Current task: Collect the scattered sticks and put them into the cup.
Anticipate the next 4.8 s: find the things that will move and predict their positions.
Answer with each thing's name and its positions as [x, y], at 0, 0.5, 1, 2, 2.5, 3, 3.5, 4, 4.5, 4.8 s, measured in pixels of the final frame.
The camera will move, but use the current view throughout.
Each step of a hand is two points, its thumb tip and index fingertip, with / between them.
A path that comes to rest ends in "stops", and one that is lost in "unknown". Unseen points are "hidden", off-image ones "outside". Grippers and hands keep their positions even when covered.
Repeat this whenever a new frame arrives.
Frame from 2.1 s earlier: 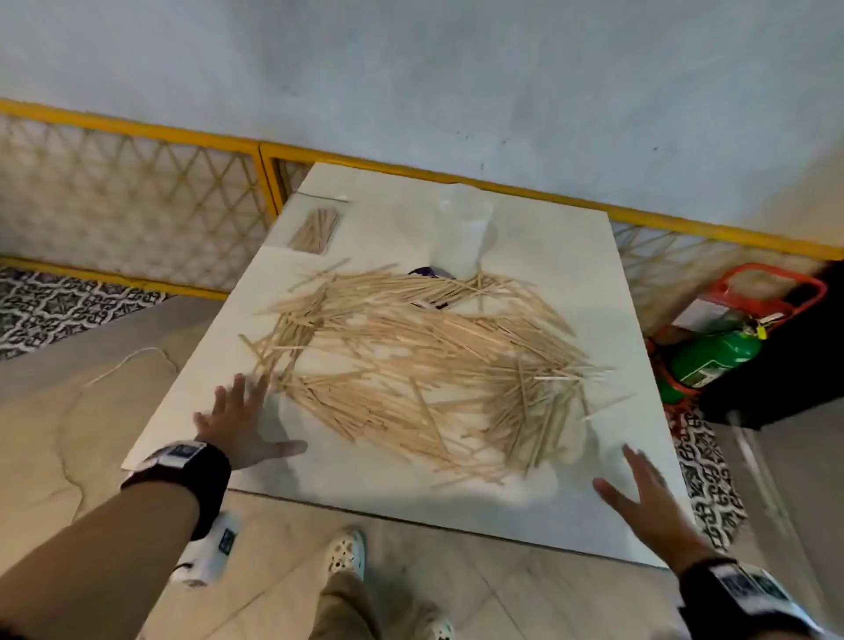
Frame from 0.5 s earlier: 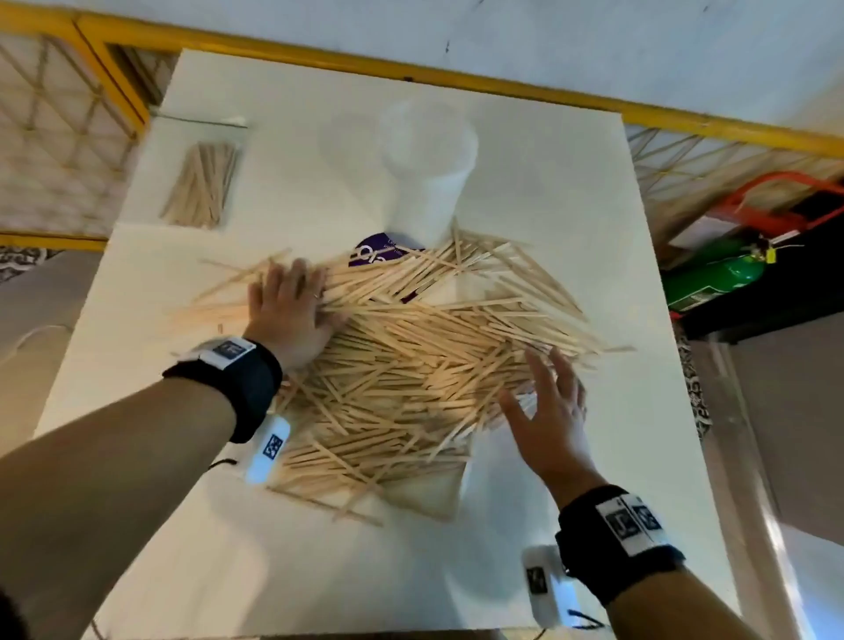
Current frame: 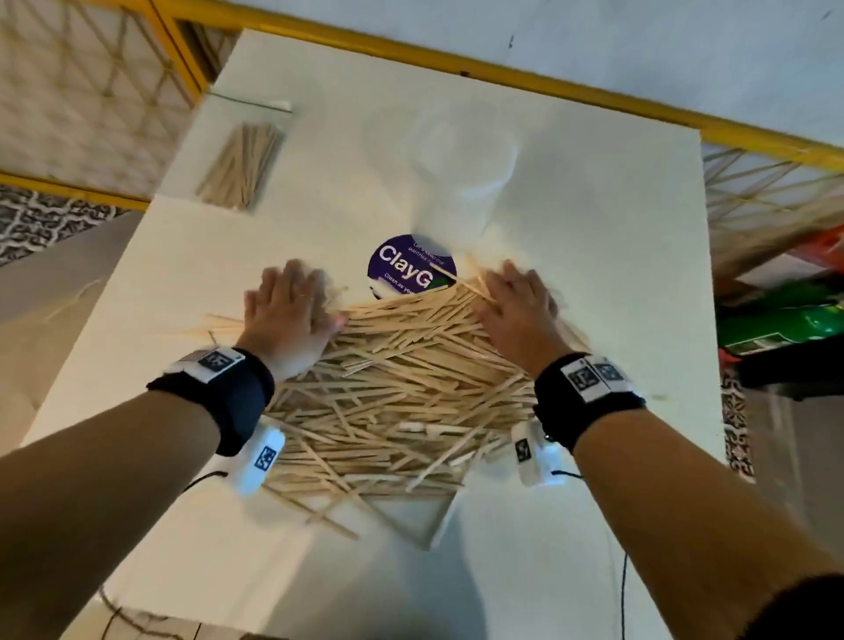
pile of wooden sticks: [402, 383] [398, 400] [377, 411] [385, 416] stops
bundle of wooden sticks: hidden hidden hidden [419, 281] [432, 247] [440, 260] [388, 284] [411, 219] [464, 83] [405, 206]
left hand: [344, 314]/[326, 272] [253, 334]/[228, 294] [385, 369]/[371, 289] [333, 313]/[326, 314] [430, 282]/[435, 281] [417, 309]/[405, 288] [411, 253]/[416, 230] [417, 304]/[414, 309] [314, 222]/[376, 252] [344, 253]/[390, 274]
right hand: [475, 302]/[486, 271] [583, 366]/[602, 341] [412, 366]/[425, 278] [493, 309]/[499, 305] [430, 265]/[425, 261] [410, 267]/[427, 239] [363, 317]/[357, 327] [363, 217]/[376, 219] [390, 76]/[413, 70] [333, 206]/[345, 201]

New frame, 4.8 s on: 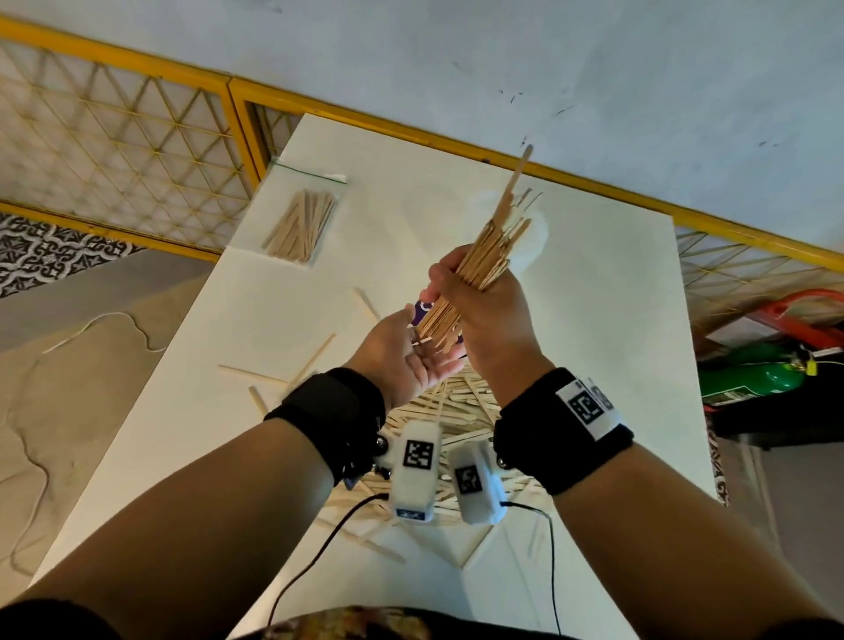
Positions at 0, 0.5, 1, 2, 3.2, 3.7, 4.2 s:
pile of wooden sticks: [451, 420] [451, 420] [435, 423] [424, 449] [470, 442] stops
bundle of wooden sticks: [475, 274] [575, 167] hidden hidden hidden hidden hidden
bundle of wooden sticks: hidden hidden hidden hidden [456, 325] [475, 324] [509, 311]
left hand: [412, 306]/[449, 325] [407, 302]/[403, 283] [351, 382]/[336, 341] [384, 405]/[371, 379] [441, 320]/[456, 327] [473, 337]/[483, 334] [494, 375]/[480, 357]
right hand: [431, 275]/[440, 271] [544, 148]/[543, 156] [546, 184]/[554, 192] [466, 386]/[460, 376] [512, 311]/[449, 307] [446, 310]/[448, 305] [493, 285]/[488, 303]

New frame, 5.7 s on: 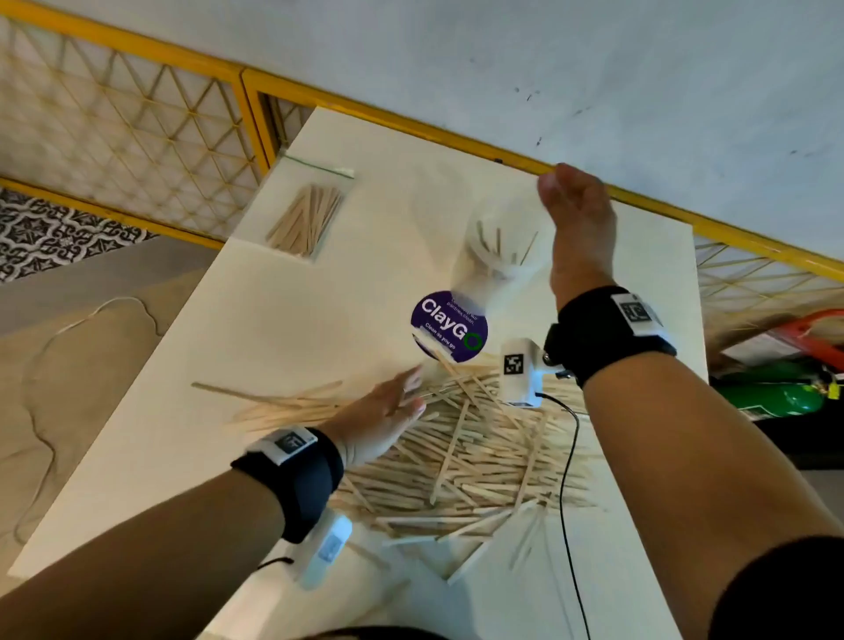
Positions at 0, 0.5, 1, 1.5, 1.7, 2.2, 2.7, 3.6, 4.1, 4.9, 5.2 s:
pile of wooden sticks: [462, 449] [433, 447] [426, 439] [446, 429] [444, 437] [463, 434] stops
bundle of wooden sticks: hidden hidden hidden hidden hidden [519, 314] [491, 324] [485, 311] [460, 317] [528, 275] [542, 273]
left hand: [427, 401]/[423, 363] [297, 508]/[295, 409] [372, 504]/[358, 393] [374, 421]/[376, 390] [355, 405]/[350, 395] [398, 355]/[388, 373] [479, 364]/[477, 352] [488, 309]/[482, 289] [480, 230]/[496, 260] [479, 328]/[478, 332] [504, 363]/[499, 362]
right hand: [541, 178]/[554, 172] [372, 622]/[365, 512] [442, 490]/[489, 394] [486, 421]/[485, 391] [492, 407]/[489, 397] [505, 330]/[510, 329] [458, 318]/[460, 315] [455, 328]/[445, 316] [430, 318]/[430, 324] [487, 267]/[483, 280] [508, 255]/[499, 270]

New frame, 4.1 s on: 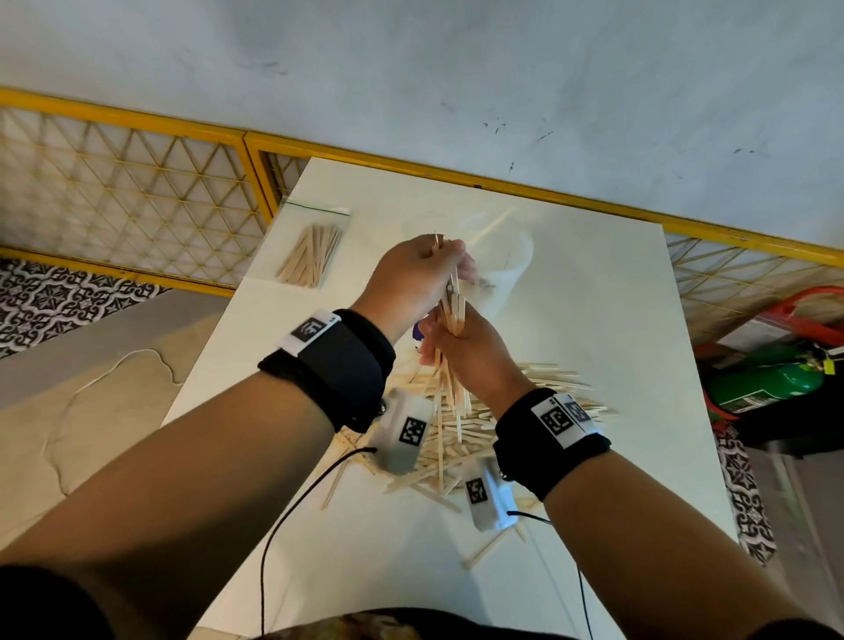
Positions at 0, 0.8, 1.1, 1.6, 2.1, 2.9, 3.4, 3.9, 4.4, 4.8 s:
bundle of wooden sticks: [452, 317] [505, 274] [517, 272] [530, 228] [540, 177] hidden hidden hidden hidden hidden
bundle of wooden sticks: hidden hidden hidden hidden hidden hidden hidden [518, 324] [485, 322] [487, 314]
left hand: [459, 241]/[475, 264] [470, 325]/[469, 329] [496, 354]/[492, 355] [409, 304]/[459, 326] [421, 331]/[417, 332] [414, 439]/[406, 382] [388, 407]/[392, 389] [421, 342]/[431, 355] [460, 348]/[476, 350] [498, 368]/[486, 346]
right hand: [427, 323]/[428, 328] [470, 272]/[467, 282] [486, 259]/[479, 272] [481, 228]/[492, 224] [507, 168]/[510, 167] [501, 427]/[500, 380] [531, 400]/[506, 392] [516, 326]/[511, 332] [451, 319]/[465, 326] [469, 307]/[467, 312]

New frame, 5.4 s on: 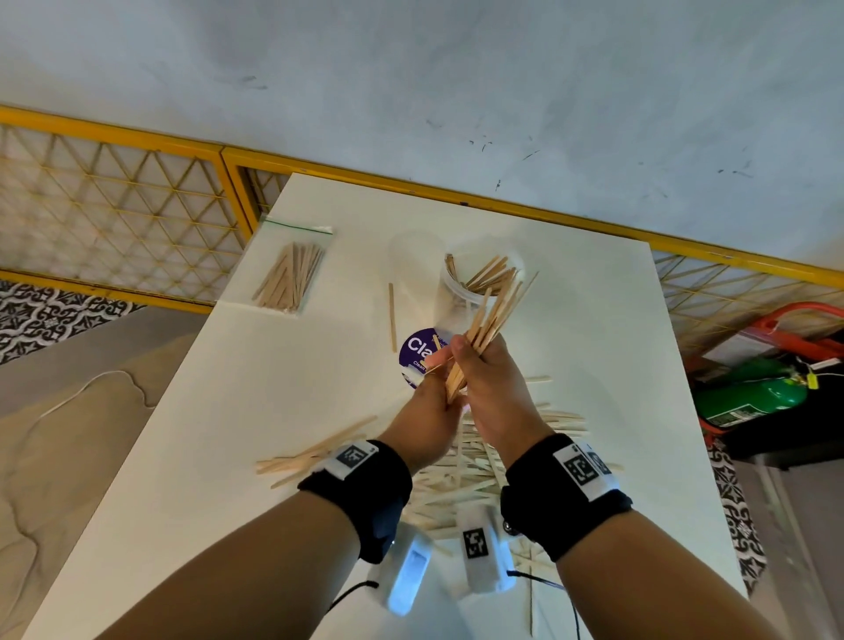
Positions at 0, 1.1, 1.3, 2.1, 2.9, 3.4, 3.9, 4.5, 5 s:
pile of wooden sticks: [459, 478] [459, 478] [459, 478] [458, 491] [453, 477] [448, 461] [468, 455] stops
bundle of wooden sticks: [480, 337] [540, 224] [501, 220] hidden hidden hidden hidden hidden hidden
bundle of wooden sticks: hidden hidden hidden hidden hidden hidden [398, 390] [430, 387] [474, 362]
left hand: [466, 391]/[473, 368] [429, 345]/[432, 365] [432, 343]/[423, 321] [404, 499]/[404, 434] [405, 516]/[398, 440] [377, 463]/[373, 443] [354, 431]/[348, 432] [374, 414]/[371, 432] [469, 407]/[470, 386]
right hand: [452, 333]/[446, 338] [510, 220]/[514, 218] [479, 201]/[483, 201] [513, 555]/[507, 455] [476, 505]/[492, 427] [500, 457]/[498, 441] [504, 409]/[500, 412] [479, 413]/[488, 405] [447, 360]/[450, 352]

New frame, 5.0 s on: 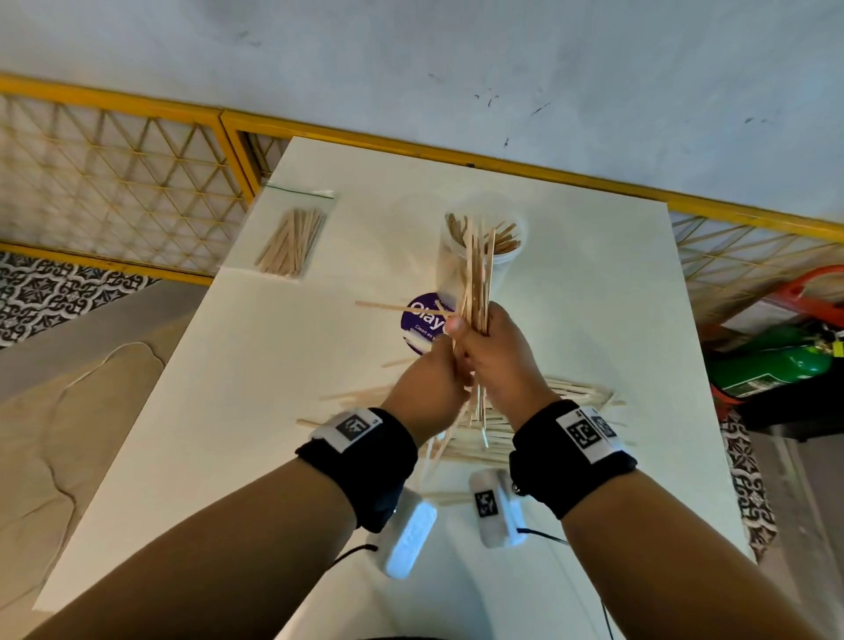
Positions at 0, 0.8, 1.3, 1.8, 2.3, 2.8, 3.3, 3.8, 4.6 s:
pile of wooden sticks: [472, 425] [472, 425] [472, 425] [472, 425] [472, 425] [497, 417] [468, 454] [452, 463] [473, 431]
bundle of wooden sticks: [475, 323] [449, 326] [475, 294] [493, 274] [482, 219] [482, 219] hidden hidden hidden
left hand: [466, 365]/[469, 347] [456, 260]/[463, 290] [428, 310]/[468, 325] [442, 306]/[472, 328] [435, 319]/[423, 294] [442, 421]/[441, 375] [280, 538]/[289, 464] [304, 591]/[316, 475] [420, 479]/[419, 373]
right hand: [443, 318]/[449, 312] [425, 346]/[433, 357] [439, 267]/[456, 256] [466, 249]/[464, 255] [520, 145]/[530, 142] [451, 415]/[439, 390] outside/[329, 634] [450, 505]/[478, 419] [527, 490]/[535, 381]

